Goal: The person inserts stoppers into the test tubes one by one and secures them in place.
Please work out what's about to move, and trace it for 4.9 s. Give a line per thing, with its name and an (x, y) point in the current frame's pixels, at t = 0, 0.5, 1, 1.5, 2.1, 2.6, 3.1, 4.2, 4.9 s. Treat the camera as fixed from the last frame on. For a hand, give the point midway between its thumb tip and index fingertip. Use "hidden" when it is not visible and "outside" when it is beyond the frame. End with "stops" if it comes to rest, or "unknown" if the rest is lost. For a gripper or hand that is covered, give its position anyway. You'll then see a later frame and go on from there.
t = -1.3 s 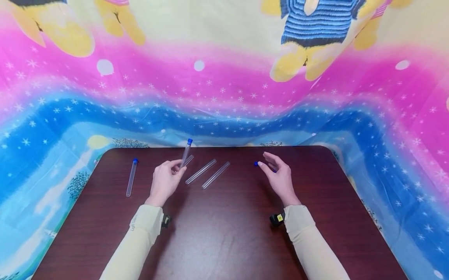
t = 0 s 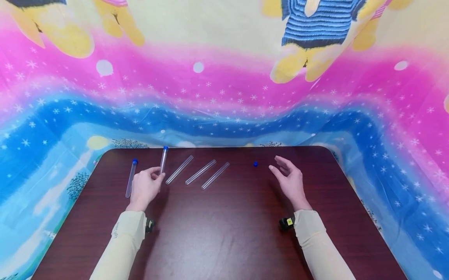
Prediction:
clear test tube with blue stopper: (163, 163) (155, 166) (148, 170) (144, 173) (142, 171) (144, 171) (147, 172) stops
left hand: (164, 170) (157, 173) (151, 177) (147, 179) stops
right hand: (276, 162) (281, 162) (285, 165) (286, 167) (288, 169) (289, 172) (288, 172) (287, 185) (286, 186)

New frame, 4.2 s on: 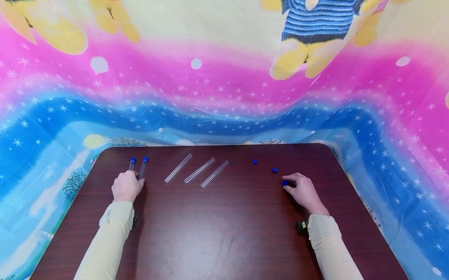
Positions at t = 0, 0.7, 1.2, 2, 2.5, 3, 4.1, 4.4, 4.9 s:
left hand: (142, 179) (142, 178) (143, 178) (150, 166) (157, 163) (162, 162) (176, 164) (178, 165) (181, 168)

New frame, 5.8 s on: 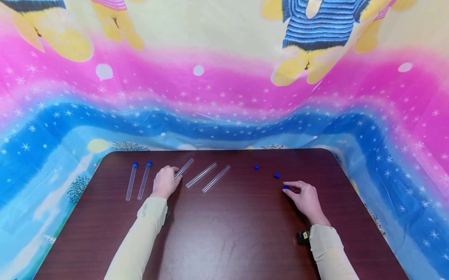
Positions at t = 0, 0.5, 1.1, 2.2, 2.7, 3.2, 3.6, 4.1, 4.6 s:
clear test tube: (181, 171) (181, 171) (180, 167) (186, 162) (196, 159) (204, 164) (209, 164) (214, 167) (220, 168)
small blue stopper: (286, 187) (287, 188) (287, 188) (284, 187) (281, 183) (276, 179) (270, 175) (262, 170) (254, 169)
left hand: (181, 173) (181, 173) (180, 169) (187, 164) (196, 164) (204, 168) (209, 169) (214, 171) (219, 172)
right hand: (287, 187) (287, 188) (287, 188) (285, 187) (282, 183) (278, 178) (272, 174) (264, 169) (255, 168)

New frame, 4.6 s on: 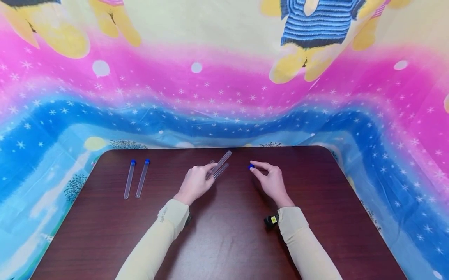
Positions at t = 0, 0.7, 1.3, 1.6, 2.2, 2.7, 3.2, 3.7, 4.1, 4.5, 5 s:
clear test tube: (218, 166) (221, 168) (225, 167) (227, 164) (228, 163) (227, 163) (228, 163) (229, 163) (227, 163) (223, 161) (218, 159)
small blue stopper: (252, 166) (243, 155) (240, 155) (240, 150) (241, 151) (240, 150) (241, 150) (242, 150) (240, 151) (234, 147) (229, 145)
left hand: (217, 170) (219, 172) (223, 172) (226, 169) (227, 168) (227, 167) (228, 166) (229, 165) (227, 167) (222, 165) (217, 163)
right hand: (253, 165) (246, 152) (242, 152) (239, 151) (240, 151) (241, 150) (242, 149) (243, 149) (240, 151) (241, 151) (245, 153)

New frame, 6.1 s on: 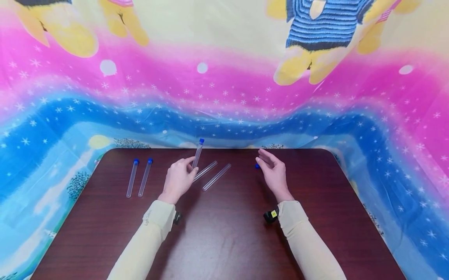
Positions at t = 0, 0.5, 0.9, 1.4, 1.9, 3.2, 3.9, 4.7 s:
clear test tube: (196, 156) (185, 161) (174, 161) (165, 170) (162, 174) (158, 173) (161, 176) (163, 172)
small blue stopper: (201, 141) (188, 145) (179, 147) (170, 156) (168, 158) stops
left hand: (198, 162) (186, 165) (177, 167) (168, 175) (165, 176) (161, 183) (163, 182) (165, 179)
right hand: (261, 154) (270, 155) (276, 155) (283, 158) (284, 164) (286, 169) (280, 173) (281, 175)

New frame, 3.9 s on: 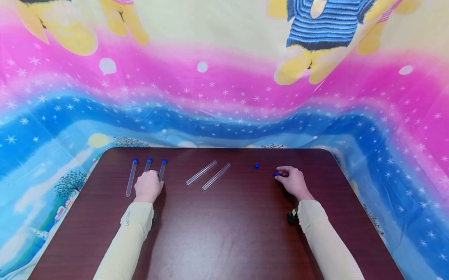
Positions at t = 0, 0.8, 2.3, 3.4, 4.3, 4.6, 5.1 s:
left hand: (162, 182) (164, 178) (177, 166) (188, 167) (204, 166) stops

